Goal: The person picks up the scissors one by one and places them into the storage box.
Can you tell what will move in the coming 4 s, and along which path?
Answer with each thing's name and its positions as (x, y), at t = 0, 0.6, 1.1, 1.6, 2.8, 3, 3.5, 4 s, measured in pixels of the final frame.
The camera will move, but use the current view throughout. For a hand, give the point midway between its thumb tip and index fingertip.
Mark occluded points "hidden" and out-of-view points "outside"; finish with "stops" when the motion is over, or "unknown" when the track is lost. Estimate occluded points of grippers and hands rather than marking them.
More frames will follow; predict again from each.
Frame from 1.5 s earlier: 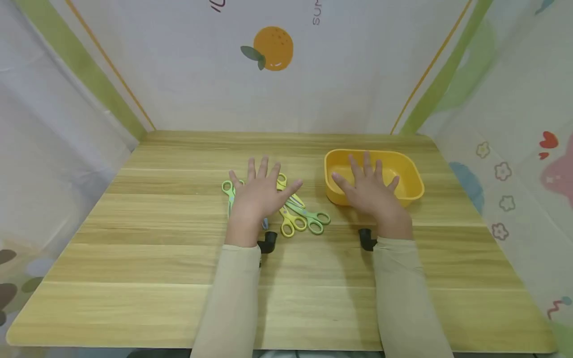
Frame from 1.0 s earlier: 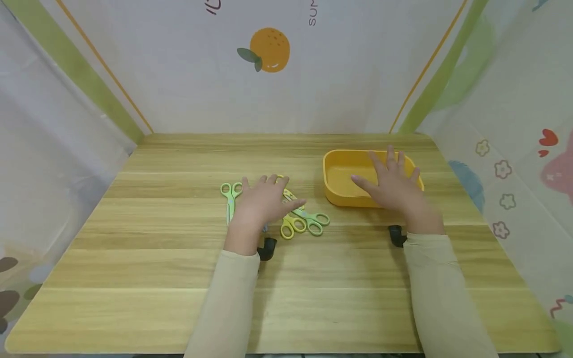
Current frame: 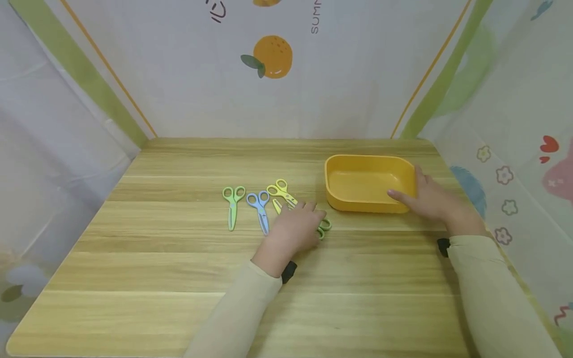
yellow plastic storage box: (372, 183) (359, 183) (356, 182) hidden (356, 181) stops
yellow craft scissors: (283, 213) (283, 213) (283, 213) (279, 220) (293, 227) stops
left hand: (317, 227) (319, 230) (321, 229) (321, 230) (290, 226) stops
right hand: (401, 177) (389, 179) (386, 180) unknown

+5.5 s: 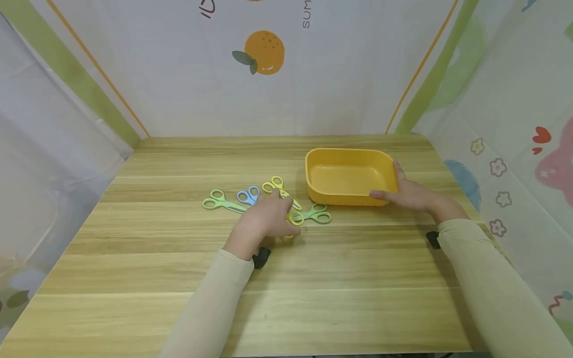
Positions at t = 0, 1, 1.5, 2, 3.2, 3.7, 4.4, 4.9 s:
yellow craft scissors: (290, 218) (291, 212) (293, 201) (298, 194) (334, 169) (334, 179) (329, 180) (327, 179)
left hand: (291, 218) (292, 215) (294, 205) (300, 199) (333, 167) (332, 176) (320, 189) (326, 186)

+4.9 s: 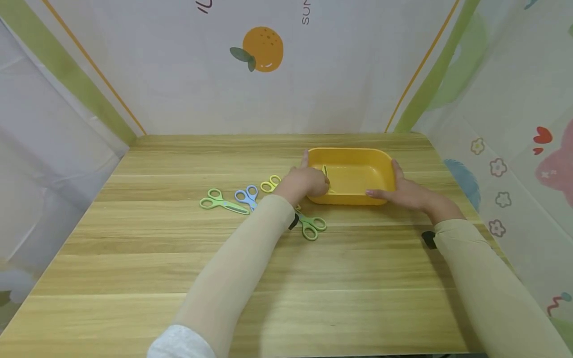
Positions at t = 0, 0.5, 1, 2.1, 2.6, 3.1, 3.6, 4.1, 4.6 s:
left hand: (324, 186) (321, 182) (306, 163) (277, 193) (276, 194) (275, 192) (276, 189) (275, 184) (272, 184)

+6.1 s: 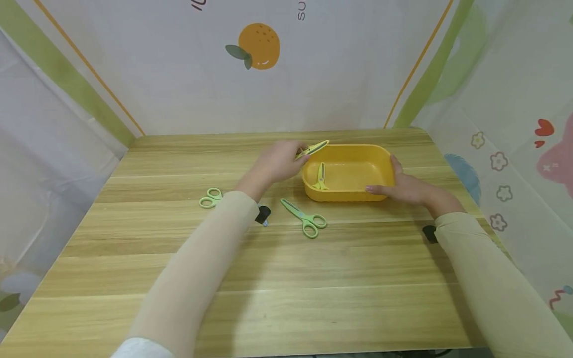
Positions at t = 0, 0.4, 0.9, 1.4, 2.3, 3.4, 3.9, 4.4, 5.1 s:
yellow craft scissors: (307, 151) (329, 149) (336, 149) (344, 159) (339, 171) (326, 169) (339, 181) (340, 181) (346, 185)
left hand: (306, 155) (328, 152) (335, 150) (341, 161) (336, 170) (350, 187) (342, 188) (346, 183) (347, 174)

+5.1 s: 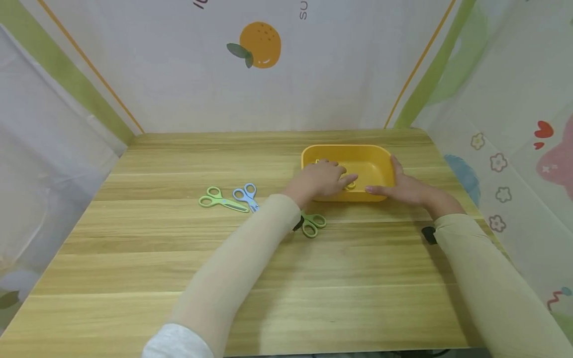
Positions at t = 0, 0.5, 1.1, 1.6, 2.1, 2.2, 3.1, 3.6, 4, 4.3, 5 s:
green craft scissors: (306, 219) (306, 219) (306, 219) (306, 219) (306, 219) (309, 220) (307, 222) (309, 218) (312, 208) (318, 200) (326, 184)
left hand: (347, 174) (345, 170) (318, 176) (290, 209) (296, 215) (296, 215) (294, 221) (295, 222) (296, 210) (301, 202) (312, 185)

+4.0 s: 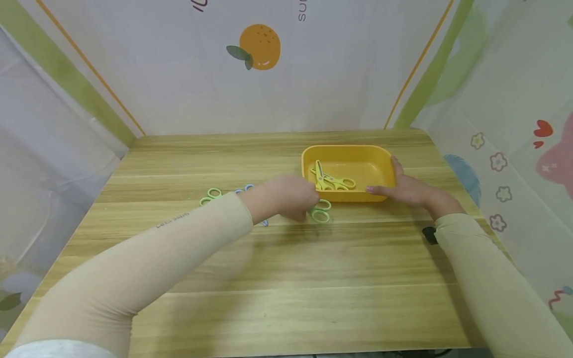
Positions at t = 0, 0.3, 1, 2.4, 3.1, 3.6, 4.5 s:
green craft scissors: (312, 208) (317, 200) (325, 184) (336, 180) (355, 177) (350, 176) (348, 186)
left hand: (296, 210) (301, 202) (312, 185) (327, 183) (346, 181) (340, 179) (336, 174)

